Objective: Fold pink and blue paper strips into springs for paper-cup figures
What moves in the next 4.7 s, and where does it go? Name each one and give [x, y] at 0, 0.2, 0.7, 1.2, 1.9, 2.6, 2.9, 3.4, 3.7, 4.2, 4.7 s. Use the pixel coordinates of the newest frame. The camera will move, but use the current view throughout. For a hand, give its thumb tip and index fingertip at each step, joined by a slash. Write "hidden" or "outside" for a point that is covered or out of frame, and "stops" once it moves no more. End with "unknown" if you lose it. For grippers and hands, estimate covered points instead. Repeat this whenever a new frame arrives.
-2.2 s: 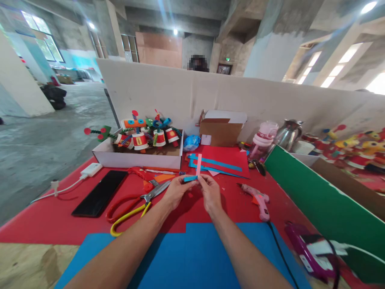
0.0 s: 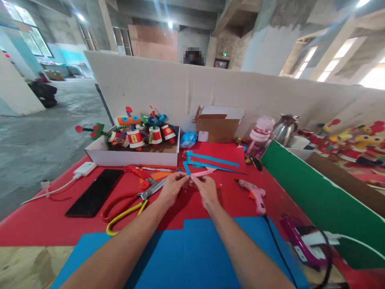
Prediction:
left hand: [193, 175]/[189, 179] [193, 175]/[189, 179] [192, 175]/[188, 178] [193, 178]/[190, 178] [192, 175]/[190, 178] [192, 175]/[189, 178] [192, 175]/[189, 178] [185, 170]/[181, 171] [181, 167]/[177, 168] [191, 171]/[189, 171] [192, 174]/[189, 175]

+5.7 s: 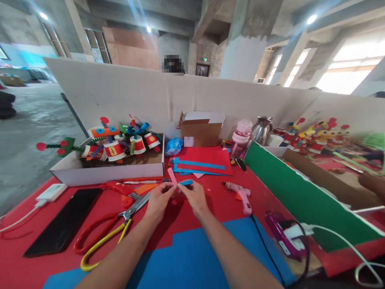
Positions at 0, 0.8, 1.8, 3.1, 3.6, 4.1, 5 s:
left hand: [179, 185]/[176, 187] [179, 185]/[177, 186] [174, 180]/[179, 185] [179, 186]/[177, 183] [180, 187]/[179, 183] [176, 183]/[174, 185] [169, 178]/[168, 181]

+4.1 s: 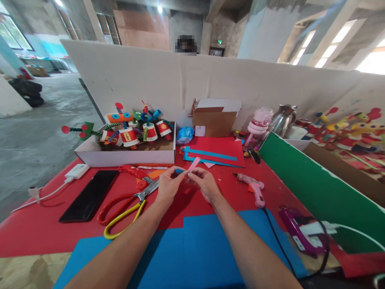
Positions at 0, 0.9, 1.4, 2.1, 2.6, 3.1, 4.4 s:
left hand: [189, 171]/[186, 173] [181, 165]/[180, 168] [188, 172]/[185, 176] [189, 173]/[184, 177] [189, 172]/[183, 177] [190, 173]/[187, 175] [191, 174]/[188, 176]

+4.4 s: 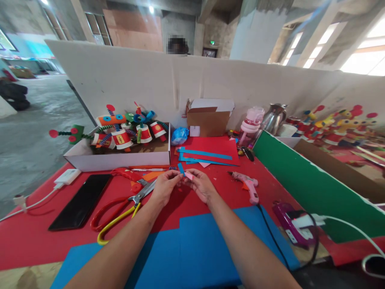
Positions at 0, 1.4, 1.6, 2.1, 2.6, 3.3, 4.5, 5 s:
left hand: [186, 174]/[183, 177] [184, 174]/[181, 175] [185, 175]/[182, 176] [185, 175]/[182, 176] [185, 174]/[182, 176] [185, 174]/[182, 177] [180, 168]/[179, 170] [186, 172]/[184, 174]

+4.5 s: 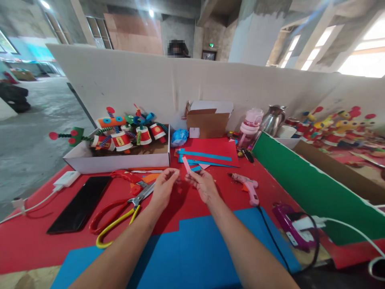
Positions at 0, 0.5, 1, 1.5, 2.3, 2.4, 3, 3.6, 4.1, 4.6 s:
joined pink and blue paper strips: [190, 171] [183, 173] [183, 174] [182, 174] [184, 175] [185, 174] [183, 173] [185, 175] stops
left hand: [180, 170]/[179, 172] [185, 174]/[184, 176] [184, 174]/[183, 176] [185, 175]/[183, 177] [186, 176]/[186, 178] [185, 173]/[187, 178] [184, 175]/[184, 179] [184, 177]/[182, 183] stops
right hand: [189, 170]/[191, 171] [184, 174]/[186, 176] [186, 174]/[187, 172] [185, 175]/[186, 174] [184, 174]/[188, 174] [185, 174]/[188, 174] [184, 174]/[184, 173] [183, 176]/[185, 177] stops

